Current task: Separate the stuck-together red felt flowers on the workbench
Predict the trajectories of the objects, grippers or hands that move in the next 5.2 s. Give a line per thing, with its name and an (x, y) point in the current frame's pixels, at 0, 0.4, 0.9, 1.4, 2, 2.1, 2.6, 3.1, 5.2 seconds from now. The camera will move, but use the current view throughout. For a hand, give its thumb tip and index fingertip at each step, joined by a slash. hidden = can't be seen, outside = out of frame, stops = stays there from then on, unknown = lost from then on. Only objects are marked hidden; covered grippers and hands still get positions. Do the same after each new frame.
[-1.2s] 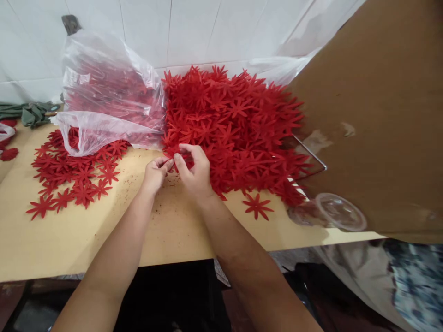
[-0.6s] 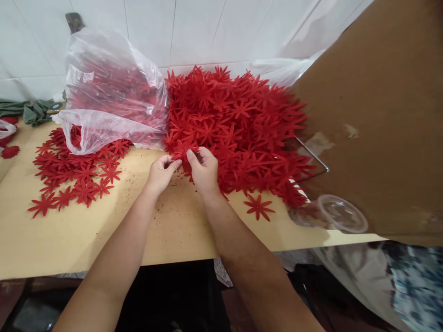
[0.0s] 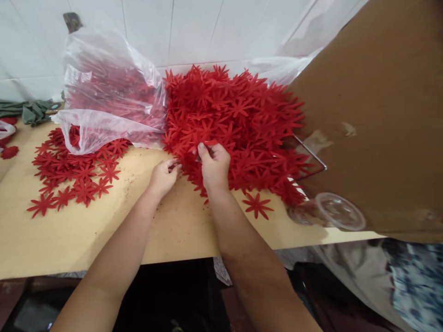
stack of red felt flowers: (180, 160) (178, 157) (160, 148) (178, 157) (179, 157) (178, 158) (179, 154) (177, 160) (164, 167)
left hand: (180, 166)/(181, 163) (171, 153)/(175, 156) (156, 150)/(156, 154) (174, 157)/(170, 163) (183, 158)/(172, 165) (185, 162)/(178, 166) (172, 152)/(175, 150) (178, 157)/(176, 159) (173, 167)/(172, 170)
right hand: (199, 143)/(200, 148) (184, 149)/(185, 156) (184, 150)/(187, 159) (187, 150)/(187, 145) (187, 149)/(187, 153) (202, 142)/(201, 147) (185, 148)/(186, 152) (179, 153)/(184, 164) (141, 147)/(143, 142)

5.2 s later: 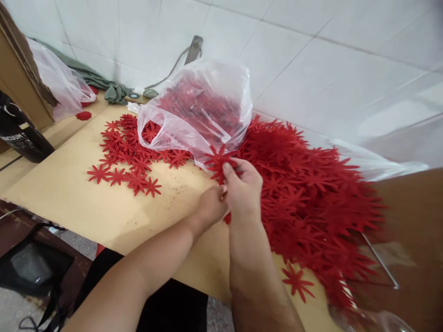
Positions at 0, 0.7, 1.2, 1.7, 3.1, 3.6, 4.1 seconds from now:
stack of red felt flowers: (223, 191) (228, 189) (230, 184) (232, 195) (236, 196) (233, 195) hidden
red felt flower: (221, 160) (248, 192) hidden hidden hidden hidden hidden
left hand: (233, 195)/(231, 197) (220, 185)/(227, 182) (232, 177)/(233, 190) (235, 187)/(235, 199) (235, 181)/(236, 203) (232, 185)/(245, 193) (239, 195)/(242, 187)
right hand: (223, 165)/(223, 160) (261, 195)/(251, 186) (244, 183)/(237, 177) (242, 181)/(220, 184) (258, 186)/(232, 184) (249, 187)/(227, 184) unknown

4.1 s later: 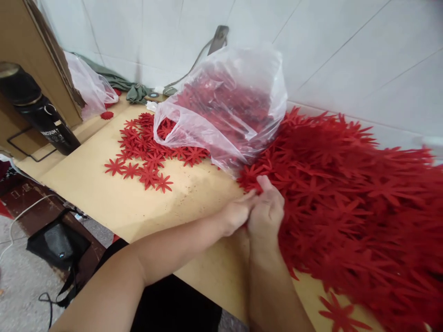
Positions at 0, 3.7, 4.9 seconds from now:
left hand: (259, 197)/(266, 189) (214, 162)/(234, 156) (222, 165)/(251, 164)

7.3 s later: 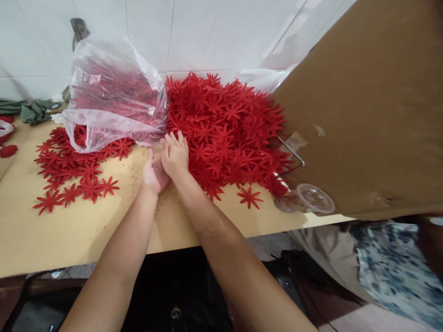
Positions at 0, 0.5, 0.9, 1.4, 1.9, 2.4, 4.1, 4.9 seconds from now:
stack of red felt flowers: hidden (168, 164) (166, 160) (169, 162) (174, 162) (174, 155) stops
left hand: (153, 148)/(174, 145) (170, 158)/(171, 153) (165, 155)/(167, 149) (169, 157)/(172, 148) (170, 156)/(170, 151) (174, 157)/(170, 147) (179, 161)/(176, 150) (175, 154)/(174, 149)
right hand: (161, 141)/(164, 135) (181, 132)/(172, 136) (308, 183)/(304, 185) (291, 199)/(302, 207) (170, 165)/(172, 155) (179, 155)/(175, 152) unknown

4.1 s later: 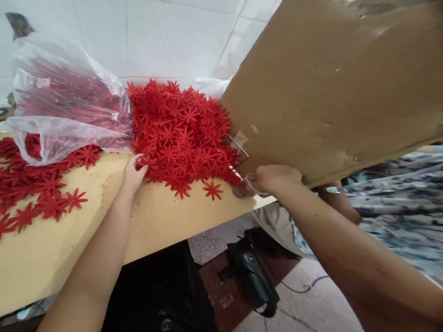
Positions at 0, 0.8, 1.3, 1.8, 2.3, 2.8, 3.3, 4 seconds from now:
red felt flower: hidden hidden (164, 153) (173, 148) (183, 141) (198, 146) (197, 151) hidden

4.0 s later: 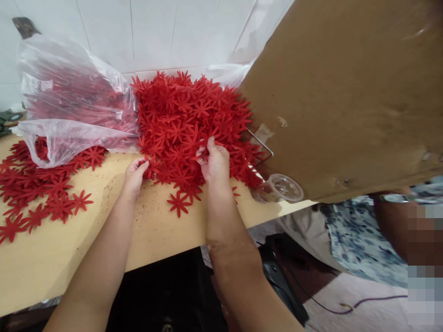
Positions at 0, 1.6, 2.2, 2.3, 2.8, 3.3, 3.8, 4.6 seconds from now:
stack of red felt flowers: (147, 170) (148, 168) (149, 167) (148, 168) (152, 168) (159, 169) (155, 170) (153, 170)
red felt flower: (179, 203) (179, 203) (176, 200) (177, 195) stops
left hand: (150, 162)/(148, 161) (151, 163)/(151, 162) (152, 163)/(151, 162) (152, 163)/(151, 162) (157, 165)/(154, 166) stops

